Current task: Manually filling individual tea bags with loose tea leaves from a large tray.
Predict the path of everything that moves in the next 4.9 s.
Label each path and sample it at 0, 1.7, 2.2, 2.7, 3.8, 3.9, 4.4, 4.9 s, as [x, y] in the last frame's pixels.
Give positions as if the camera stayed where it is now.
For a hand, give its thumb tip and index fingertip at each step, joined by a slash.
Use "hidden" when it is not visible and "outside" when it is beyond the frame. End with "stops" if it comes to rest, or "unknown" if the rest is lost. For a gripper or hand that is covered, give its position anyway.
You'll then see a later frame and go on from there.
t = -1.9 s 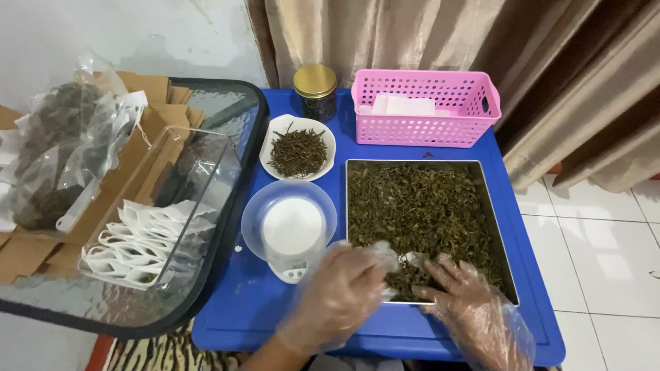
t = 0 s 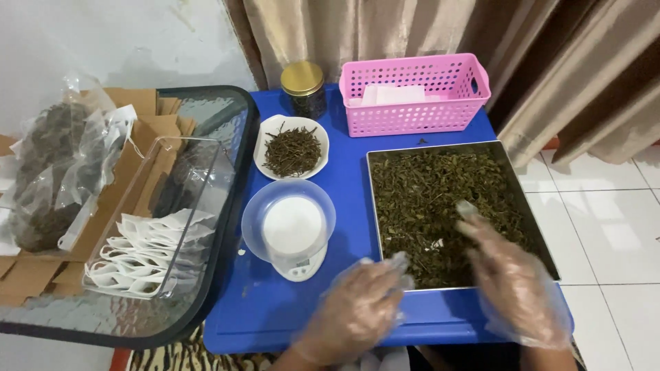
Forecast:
white drawstring tea bag: hidden hidden hidden hidden [423, 181] [421, 213] [419, 173] [418, 185]
square metal tray of tea leaves: [457, 214] [427, 216] stops
left hand: [399, 310]/[405, 279] [385, 290]/[391, 273] [413, 271]/[431, 245] [365, 241]/[402, 232] [418, 258]/[419, 210] [414, 231]/[395, 186] [402, 185]/[403, 187] [408, 201]/[408, 202]
right hand: [469, 260]/[453, 221] [418, 277]/[419, 229] [450, 122]/[413, 93] [422, 113]/[415, 113] [422, 163]/[410, 155] [417, 193]/[403, 187] [435, 183]/[438, 177] [424, 187]/[420, 185]

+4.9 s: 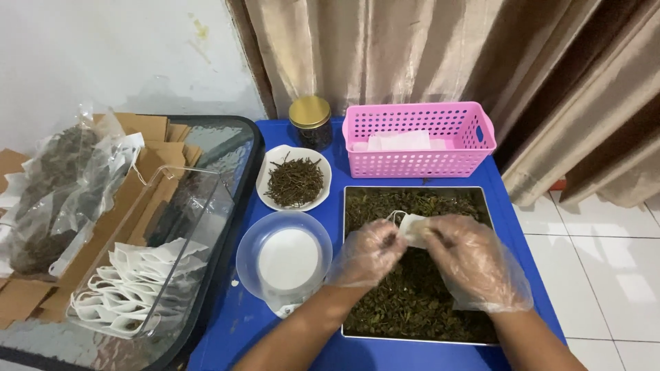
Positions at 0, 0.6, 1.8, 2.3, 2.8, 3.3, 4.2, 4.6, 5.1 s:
white drawstring tea bag: [414, 230] [414, 229] [408, 237] [403, 240] [404, 246] [413, 243] [408, 240] stops
left hand: [402, 245]/[402, 246] [415, 246]/[410, 246] [402, 241]/[396, 252] [395, 239]/[398, 249] [397, 241]/[401, 237] [410, 247]/[405, 227] stops
right hand: [419, 232]/[416, 229] [412, 233]/[407, 237] [415, 239]/[411, 235] [403, 254]/[398, 237] [399, 255]/[385, 228] [410, 252]/[394, 244] [406, 242]/[422, 256] [405, 242]/[425, 259] [404, 244]/[415, 248]

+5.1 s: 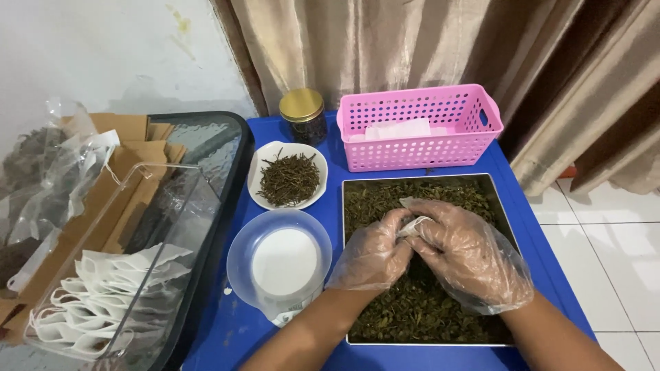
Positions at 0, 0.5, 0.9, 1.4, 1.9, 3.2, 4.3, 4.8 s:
white drawstring tea bag: [411, 227] [411, 229] [412, 232] [413, 231] [404, 227] [393, 230] [437, 257] [433, 263]
left hand: [413, 241]/[413, 219] [413, 240]/[414, 221] [412, 242]/[414, 223] [415, 243]/[415, 222] [409, 240]/[414, 214] [405, 248]/[413, 223] [415, 269]/[424, 242] [431, 246]/[403, 222]
right hand: [409, 235]/[421, 239] [410, 237]/[427, 243] [411, 238]/[426, 244] [409, 234]/[430, 244] [413, 236]/[402, 217] [407, 241]/[405, 231] [451, 272]/[440, 236] [433, 240]/[432, 202]

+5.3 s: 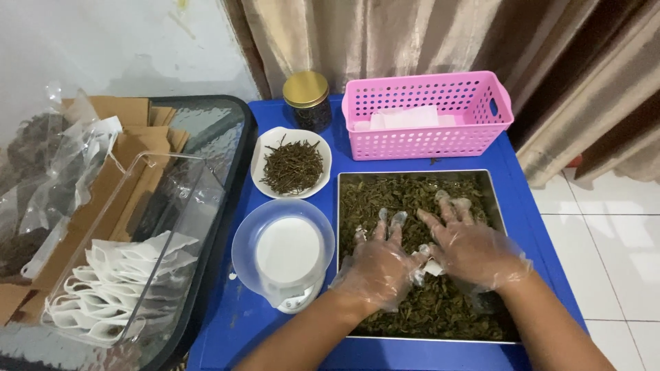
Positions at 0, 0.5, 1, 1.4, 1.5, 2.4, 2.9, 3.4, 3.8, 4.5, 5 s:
white drawstring tea bag: [430, 263] [430, 263] [414, 224] [423, 232] [421, 230] [412, 244] [414, 247] [400, 224] [382, 215] [402, 227] [415, 244]
pinch of tea leaves: hidden hidden hidden hidden hidden hidden hidden hidden hidden [432, 224] [419, 242]
left hand: [401, 266]/[423, 241] [409, 286]/[442, 252] [418, 232]/[414, 230] [414, 233]/[417, 232] [413, 231]/[417, 233] [419, 251]/[430, 231] [426, 257]/[415, 253] [416, 227]/[410, 230] [401, 218]/[392, 221] [416, 237]/[413, 234] [425, 254]/[430, 249]
right hand: [427, 247]/[419, 207] [434, 251]/[423, 214] [423, 231]/[420, 223] [438, 229]/[433, 227] [438, 229]/[431, 225] [429, 242]/[412, 218] [421, 253]/[416, 245] [436, 235]/[424, 234] [432, 287]/[412, 265] [431, 233]/[430, 221] [421, 249]/[419, 238]

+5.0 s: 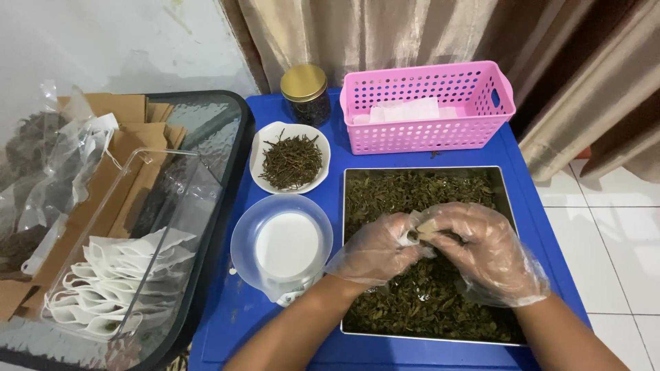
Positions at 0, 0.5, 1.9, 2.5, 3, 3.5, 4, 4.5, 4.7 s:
white drawstring tea bag: [409, 237] [406, 231] [406, 239] [411, 221] [419, 222] [415, 218] [418, 216] [420, 219] [415, 229]
left hand: [422, 248]/[426, 242] [418, 242]/[421, 234] [421, 252]/[419, 238] [412, 225]/[417, 217] [411, 235]/[412, 220] [400, 222]/[409, 213] [406, 217]/[404, 211] [408, 218]/[410, 219] [417, 220]/[416, 225]
right hand: [416, 242]/[414, 231] [422, 241]/[420, 228] [412, 245]/[410, 240] [424, 222]/[422, 219] [431, 213]/[429, 206] [428, 222]/[422, 217] [434, 214]/[429, 208] [436, 218]/[430, 214] [433, 228]/[424, 225]

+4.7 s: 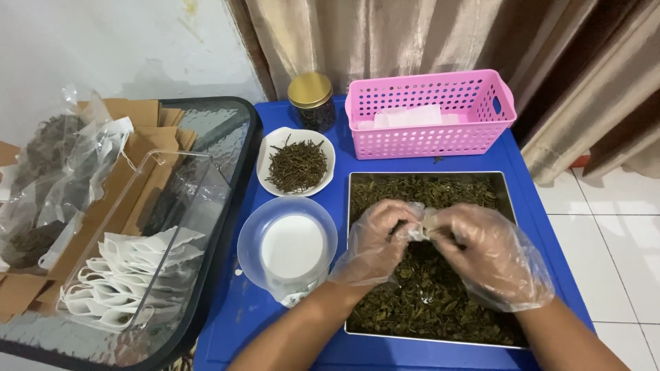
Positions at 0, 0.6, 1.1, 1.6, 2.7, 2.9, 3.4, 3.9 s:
white drawstring tea bag: [418, 231] [415, 235] [412, 227] [413, 233] [405, 214] [405, 214] [403, 212] [422, 229]
left hand: [419, 222]/[419, 227] [418, 224]/[420, 227] [410, 222]/[410, 220] [416, 231]/[418, 225] [389, 211]/[394, 206] [390, 210]/[397, 206] [390, 208]/[396, 204] [409, 222]/[416, 225]
right hand: [435, 230]/[427, 227] [425, 248]/[418, 236] [439, 238]/[424, 237] [425, 248]/[419, 246] [423, 267]/[409, 243] [434, 275]/[420, 255] [451, 216]/[446, 203] [447, 220]/[443, 205]

